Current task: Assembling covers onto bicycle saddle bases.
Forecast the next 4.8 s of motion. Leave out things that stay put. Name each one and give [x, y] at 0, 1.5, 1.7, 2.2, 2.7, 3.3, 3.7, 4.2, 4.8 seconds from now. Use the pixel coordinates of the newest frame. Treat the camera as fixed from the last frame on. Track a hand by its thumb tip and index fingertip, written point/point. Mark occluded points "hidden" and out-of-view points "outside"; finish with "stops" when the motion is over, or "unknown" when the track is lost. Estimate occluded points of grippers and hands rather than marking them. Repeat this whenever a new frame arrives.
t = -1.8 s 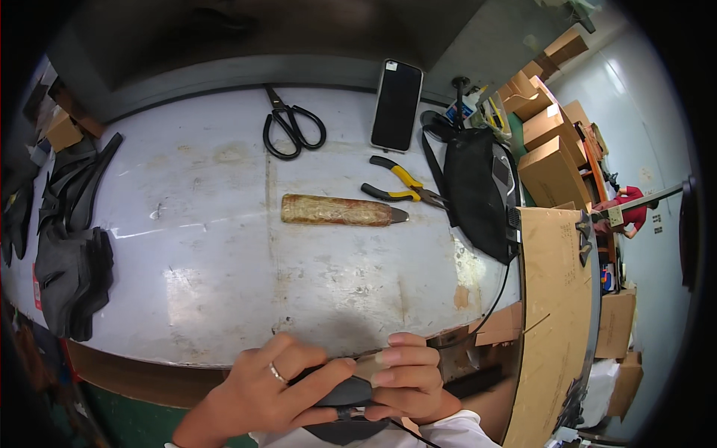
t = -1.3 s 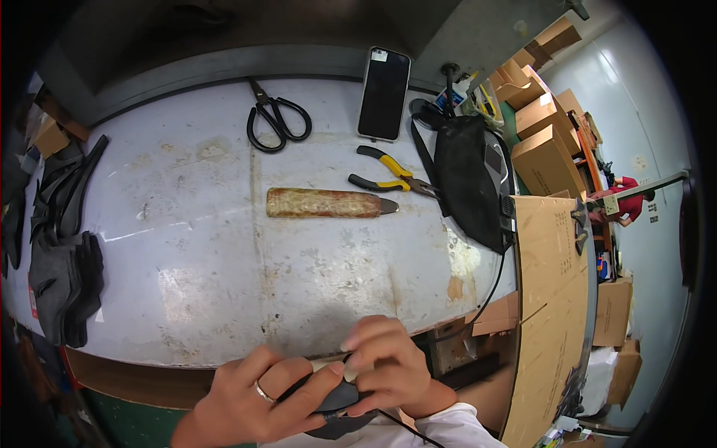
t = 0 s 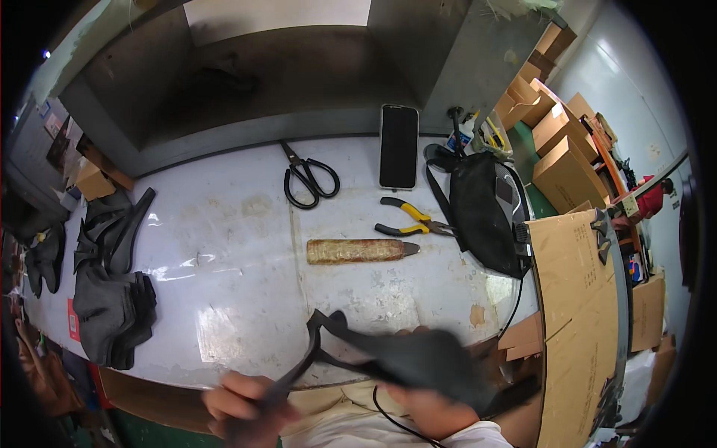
black bicycle saddle with cover: [387, 356] [364, 413] [366, 413] [366, 416] [373, 416] [374, 404] [374, 409] [383, 389] [383, 387]
left hand: [234, 410]/[236, 380] [342, 426]/[359, 390] [343, 424]/[361, 389] [346, 424]/[364, 388] [360, 420]/[373, 389] [341, 412]/[349, 377] [343, 414]/[357, 386] [344, 423]/[346, 382] [344, 409]/[340, 372]
right hand: [432, 338]/[401, 356] [376, 396]/[369, 393] [381, 396]/[375, 392] [374, 391]/[377, 389] [376, 398]/[374, 391] [365, 416]/[358, 396] [363, 398]/[360, 393] [376, 403]/[365, 378] [360, 414]/[327, 391]

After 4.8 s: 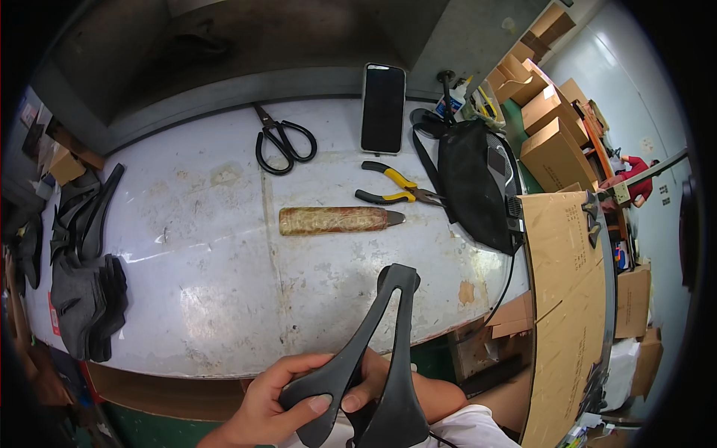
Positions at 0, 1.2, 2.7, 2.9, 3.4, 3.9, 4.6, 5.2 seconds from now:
black bicycle saddle with cover: [370, 375] [375, 366] [301, 304] [286, 301] [271, 294] [338, 349] [235, 343] [261, 373]
left hand: [326, 401]/[322, 358] [334, 408]/[334, 367] [290, 351]/[247, 306] [286, 359]/[236, 314] [265, 344]/[224, 299] [316, 397]/[285, 320] [249, 349]/[264, 323] [320, 395]/[315, 340]
right hand: [345, 406]/[308, 378] [359, 395]/[324, 381] [339, 379]/[350, 407] [336, 377]/[336, 399] [324, 444]/[299, 385] [421, 387]/[381, 359] [337, 388]/[337, 356] [314, 359]/[322, 362]

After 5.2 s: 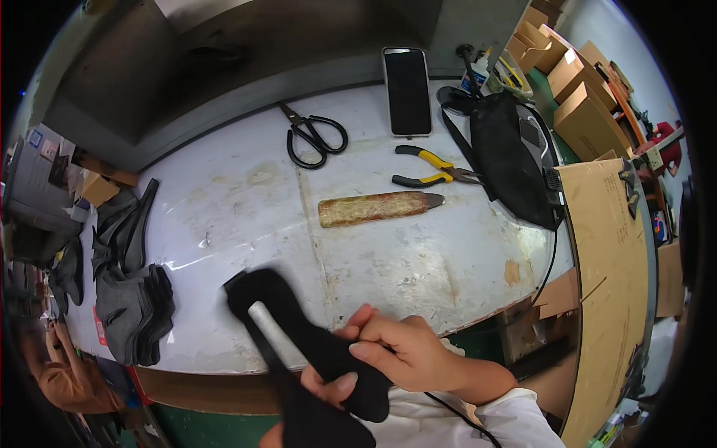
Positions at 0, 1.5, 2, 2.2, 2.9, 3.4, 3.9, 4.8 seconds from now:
black bicycle saddle with cover: [308, 364] [350, 362] [279, 369] [297, 370] [334, 376] [334, 385] [361, 398] [340, 376]
left hand: [366, 384]/[362, 329] [372, 388]/[343, 331] [325, 349]/[310, 317] [277, 325]/[310, 319] [304, 343]/[340, 323] [353, 357]/[354, 311] [355, 369]/[352, 342] [298, 352]/[335, 328]
right hand: [360, 348]/[369, 350] [376, 359]/[372, 370] [413, 332]/[370, 352] [373, 354]/[370, 353] [363, 336]/[371, 341] [375, 330]/[380, 340] [371, 333]/[380, 335] [385, 378]/[381, 398]

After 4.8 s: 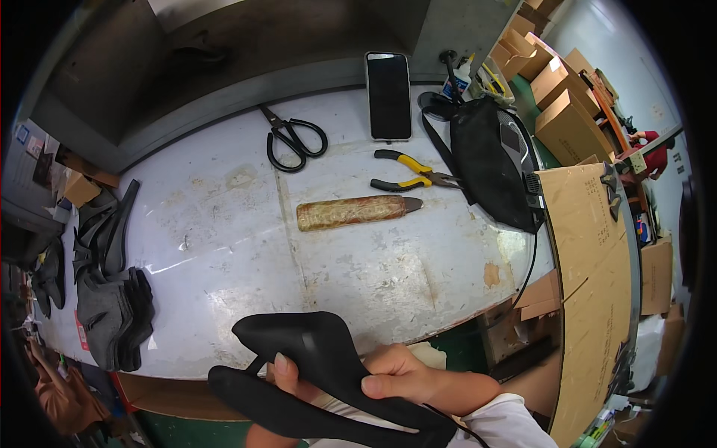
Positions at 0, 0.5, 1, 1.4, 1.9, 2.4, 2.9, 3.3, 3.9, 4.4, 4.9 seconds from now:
black bicycle saddle with cover: [319, 381] [297, 307] [218, 350] [255, 328] [348, 385] [347, 384] [359, 393] [350, 379] [298, 20] stops
black bicycle saddle with cover: [198, 56] [198, 56] [198, 56] [198, 56] [198, 56] [198, 56] [198, 56] [198, 56] [191, 58] [177, 138] [339, 392]
left hand: [276, 357]/[312, 332] [336, 376]/[334, 333] [308, 366]/[271, 324] [289, 372]/[287, 330] [324, 345]/[325, 354] [327, 350]/[326, 343] [330, 335]/[336, 336] [313, 317]/[317, 307] [220, 63]/[205, 58] [177, 172]/[150, 174] [347, 366]/[346, 347]
right hand: [364, 381]/[362, 401] [377, 338]/[368, 325] [341, 364]/[367, 353] [359, 375]/[381, 334] [343, 336]/[349, 305] [339, 351]/[344, 314] [347, 332]/[363, 352] [409, 313]/[395, 318] [424, 322]/[428, 315] [413, 320]/[418, 319] [337, 353]/[347, 335]

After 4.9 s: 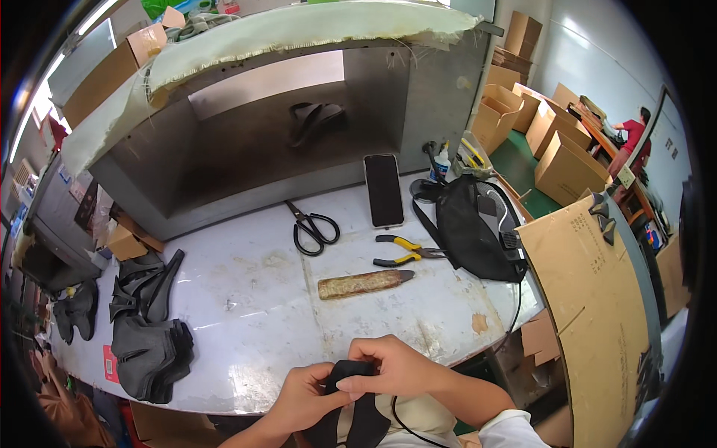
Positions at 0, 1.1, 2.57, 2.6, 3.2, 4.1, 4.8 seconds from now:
black bicycle saddle with cover: [350, 409] [371, 415] [336, 400] [334, 398] [361, 401] [364, 408] [333, 364]
left hand: [357, 392]/[357, 380] [342, 388]/[345, 375] [311, 368]/[311, 363] [308, 368]/[308, 362] [340, 381]/[351, 379] [364, 379]/[362, 390] [354, 379]/[342, 365]
right hand: [348, 378]/[357, 367] [353, 373]/[360, 382] [374, 427]/[393, 424] [374, 427]/[394, 424] [365, 392]/[368, 383] [385, 365]/[376, 362] [364, 391]/[346, 363]

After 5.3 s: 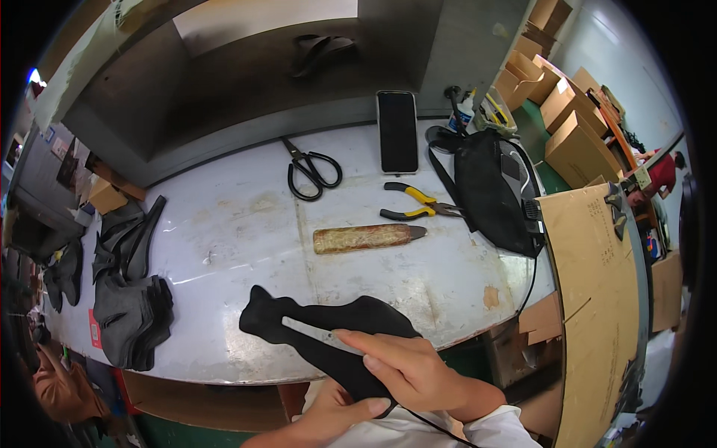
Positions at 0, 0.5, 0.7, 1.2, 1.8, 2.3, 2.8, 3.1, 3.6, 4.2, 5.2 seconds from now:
black bicycle saddle with cover: [334, 336] [283, 355] [315, 377] [308, 393] [312, 397] [317, 390] [323, 395] [318, 386] [320, 373] [369, 375] [385, 363]
left hand: [373, 396]/[375, 369] [360, 384]/[356, 378] [344, 387]/[342, 376] [347, 397]/[337, 378] [350, 409]/[344, 389] [352, 382]/[353, 370] [340, 384]/[350, 371] [337, 369]/[343, 363] [325, 341]/[332, 336] [313, 360]/[318, 359] [360, 359]/[354, 373]
right hand: [369, 361]/[347, 333] [370, 348]/[383, 311] [366, 362]/[371, 304] [369, 367]/[370, 373] [373, 387]/[391, 386] [376, 350]/[385, 362] [369, 359]/[374, 374] [366, 364]/[372, 379] [377, 340]/[376, 363] [416, 354]/[417, 360] [367, 390]/[375, 347]

